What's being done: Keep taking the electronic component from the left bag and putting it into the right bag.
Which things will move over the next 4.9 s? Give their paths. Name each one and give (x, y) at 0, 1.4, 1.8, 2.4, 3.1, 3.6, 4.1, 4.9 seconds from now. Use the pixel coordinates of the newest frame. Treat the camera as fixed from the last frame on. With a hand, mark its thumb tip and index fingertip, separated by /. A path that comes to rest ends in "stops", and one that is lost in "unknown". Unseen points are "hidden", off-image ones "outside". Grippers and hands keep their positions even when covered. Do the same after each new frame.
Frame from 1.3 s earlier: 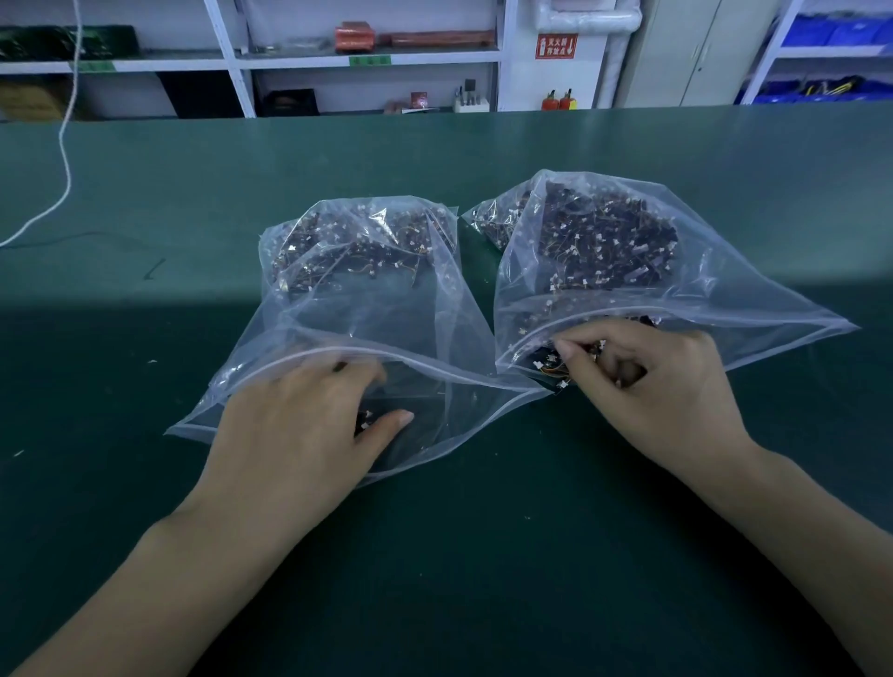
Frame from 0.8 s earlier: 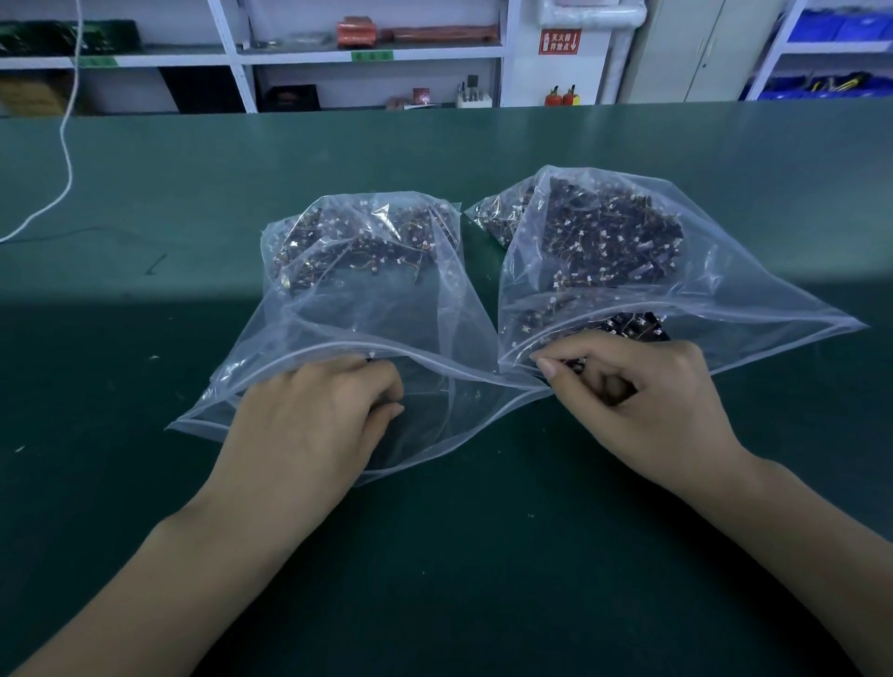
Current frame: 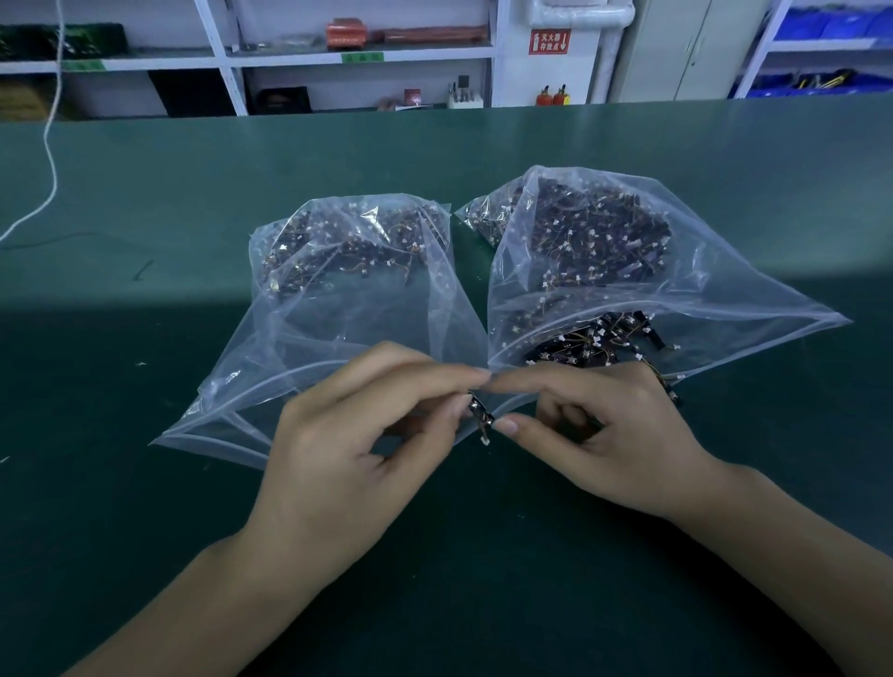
small black wired circuit board: (479, 415) (478, 423) (478, 424) (481, 426) (589, 339) hidden hidden hidden
small black wired circuit board: hidden hidden hidden hidden hidden (419, 422) (420, 425) (469, 446)
left hand: (447, 397)/(467, 370) (465, 412)/(458, 433) (460, 418)/(451, 441) (462, 419)/(449, 441) (452, 409)/(447, 425) (435, 436)/(415, 431) (440, 422)/(423, 427) (493, 461)/(460, 438)
right hand: (503, 406)/(491, 380) (507, 418)/(509, 420) (502, 417)/(504, 420) (498, 415)/(500, 419) (587, 342)/(589, 354) (565, 352)/(566, 362) (534, 373)/(536, 388) (489, 426)/(487, 427)

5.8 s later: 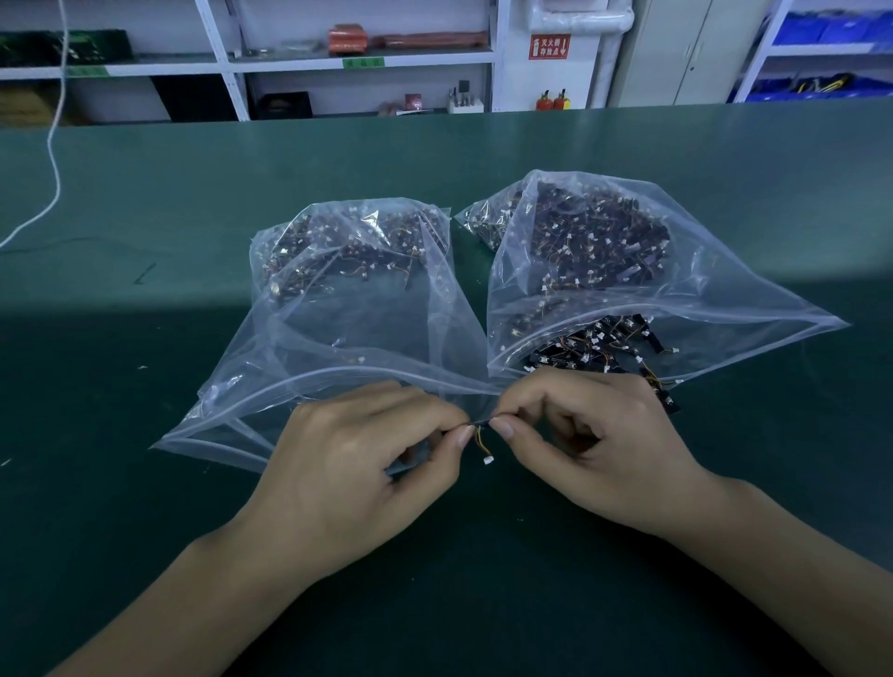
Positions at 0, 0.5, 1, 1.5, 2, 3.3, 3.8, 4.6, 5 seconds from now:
small black wired circuit board: hidden hidden hidden hidden hidden (427, 407) (467, 394) (478, 415) (481, 417)
left hand: (455, 417)/(450, 441) (455, 422)/(446, 446) (463, 424)/(448, 442) (425, 395)/(417, 395) (383, 414)/(381, 394) (416, 412)/(405, 419) (439, 400)/(433, 409) (460, 421)/(451, 419) (459, 421)/(459, 418)
right hand: (497, 410)/(502, 417) (497, 413)/(505, 424) (516, 414)/(525, 427) (566, 342)/(574, 367) (562, 356)/(563, 359) (538, 365)/(536, 366) (498, 411)/(491, 382) (504, 411)/(500, 390) (502, 417)/(510, 409)

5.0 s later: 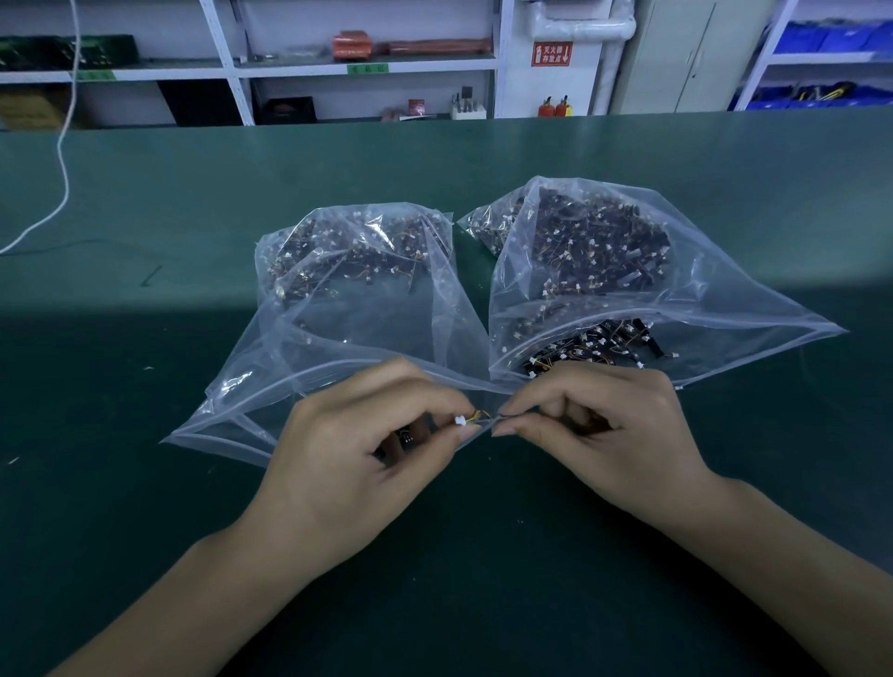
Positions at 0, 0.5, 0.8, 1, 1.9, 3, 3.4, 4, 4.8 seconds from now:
small black wired circuit board: (483, 419) (483, 420) (483, 419) (493, 408) (597, 337) hidden hidden hidden hidden
small black wired circuit board: hidden hidden hidden hidden (414, 432) (479, 414) (484, 404) (484, 410) (561, 352)
left hand: (461, 423)/(461, 420) (464, 422)/(461, 423) (462, 421)/(459, 421) (465, 426)/(459, 417) (445, 442)/(421, 420) (442, 419)/(445, 415) (447, 408)/(450, 392) (452, 412)/(455, 413) (452, 410)/(458, 383)
right hand: (504, 420)/(512, 411) (503, 421)/(509, 412) (502, 422)/(509, 414) (514, 401)/(517, 399) (604, 345)/(602, 364) (504, 415)/(497, 394) (512, 399)/(506, 386) (511, 400)/(507, 399) (566, 345)/(566, 354)

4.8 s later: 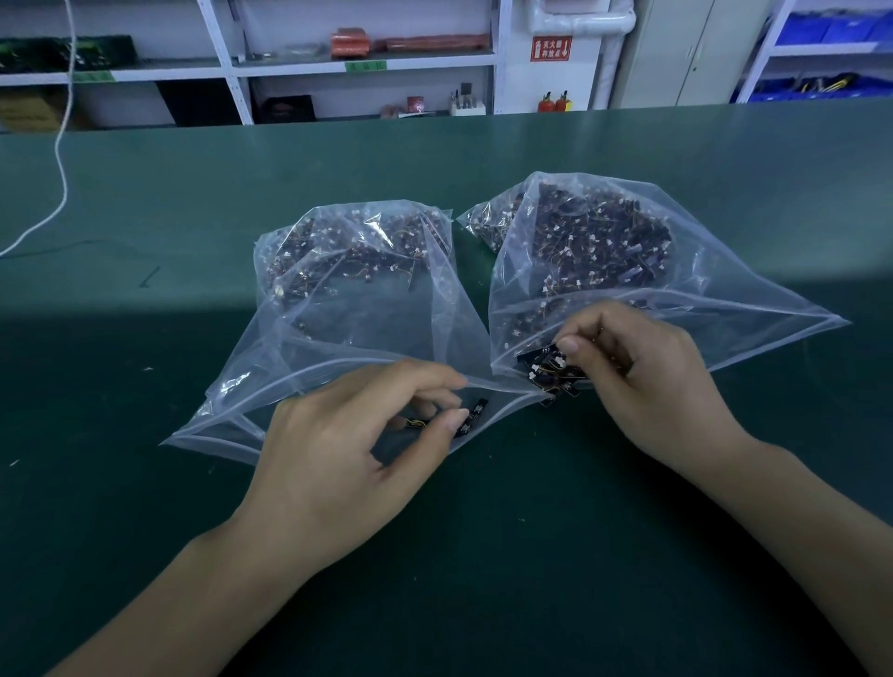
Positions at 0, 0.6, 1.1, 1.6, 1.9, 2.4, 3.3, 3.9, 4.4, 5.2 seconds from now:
small black wired circuit board: hidden hidden hidden (457, 433) (464, 408) (484, 407) (480, 419) (483, 421) (524, 378) (589, 335)
left hand: (450, 408)/(456, 382) (439, 403)/(449, 384) (446, 440)/(436, 435) (444, 443)/(459, 430) (442, 407)/(457, 392) (446, 407)/(456, 374) (461, 421)/(461, 423) (462, 424)/(459, 429) (463, 420)/(429, 433) (414, 424)/(406, 419)
right hand: (566, 342)/(566, 351) (581, 339)/(570, 330) (552, 366)/(549, 358) (533, 367)/(543, 385) (516, 386)/(511, 354) (513, 405)/(514, 399) (509, 412)/(518, 406) (506, 409)/(515, 412) (539, 375)/(549, 376) (585, 338)/(578, 341)

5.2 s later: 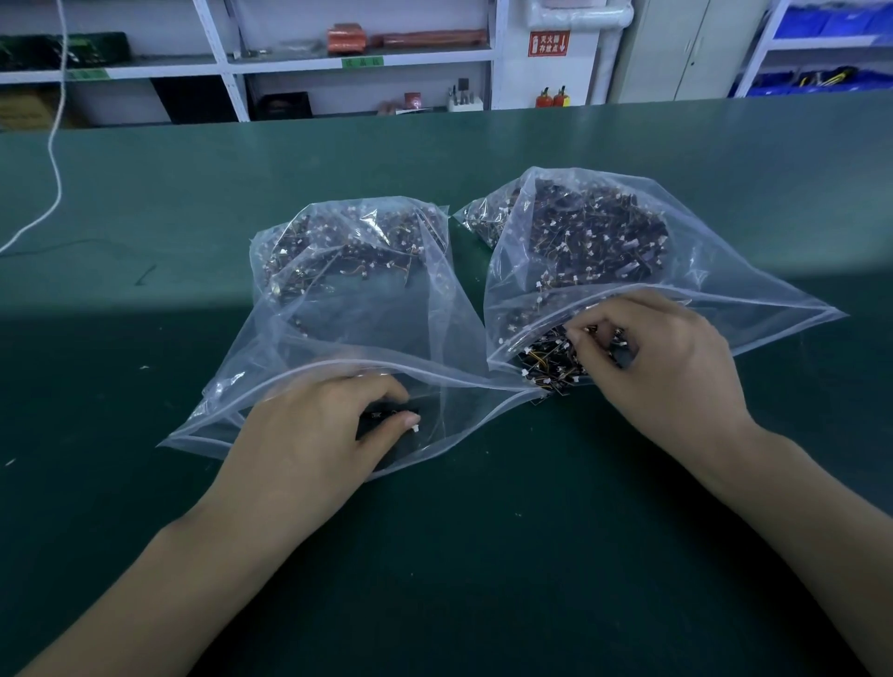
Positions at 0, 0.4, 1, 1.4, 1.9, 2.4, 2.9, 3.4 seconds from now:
small black wired circuit board: (406, 416) (419, 420) (477, 422) (480, 405) (477, 409) (479, 410) (479, 416) (570, 328)
left hand: (412, 421)/(403, 416) (406, 416)/(403, 428) (457, 420)/(464, 421) (464, 418)/(454, 399) (450, 411)/(442, 420) (453, 415)/(444, 424) (456, 416)/(450, 422) (440, 417)/(446, 411)
right hand: (582, 334)/(575, 337) (559, 356)/(556, 365) (496, 411)/(495, 400) (506, 394)/(502, 394) (505, 394)/(501, 393) (502, 398)/(501, 394) (502, 415)/(505, 411) (574, 335)/(586, 350)

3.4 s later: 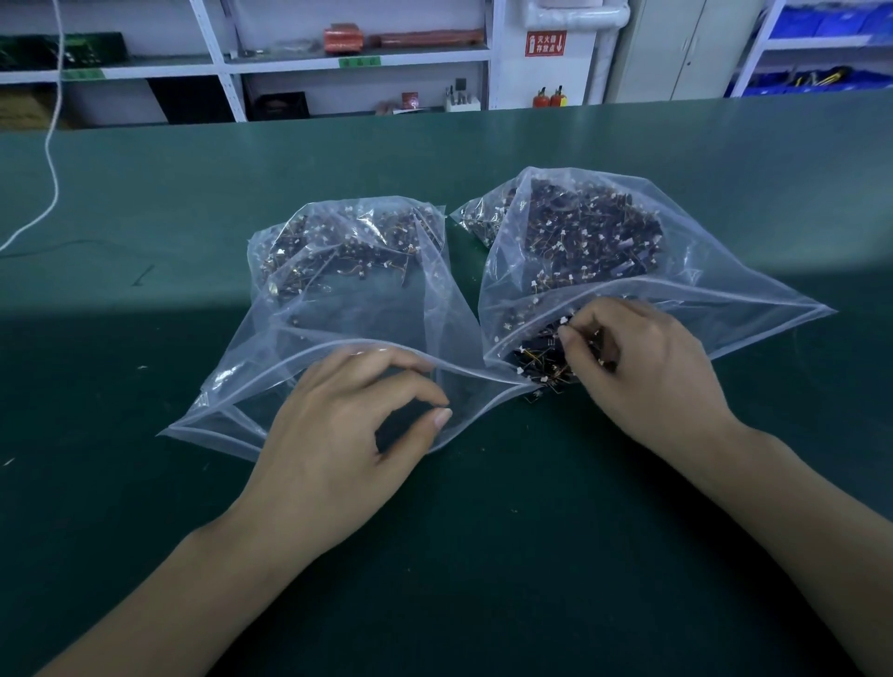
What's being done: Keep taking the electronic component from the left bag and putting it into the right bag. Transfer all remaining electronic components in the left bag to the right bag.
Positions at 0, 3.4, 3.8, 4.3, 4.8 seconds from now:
clear zip bag with fewer components: (350, 328) (350, 328) (350, 342) (349, 370) (330, 408)
right hand: (569, 334)/(581, 348) (537, 327)/(571, 380) (484, 416)/(495, 358) (470, 443)/(452, 393) (474, 440)/(454, 397)

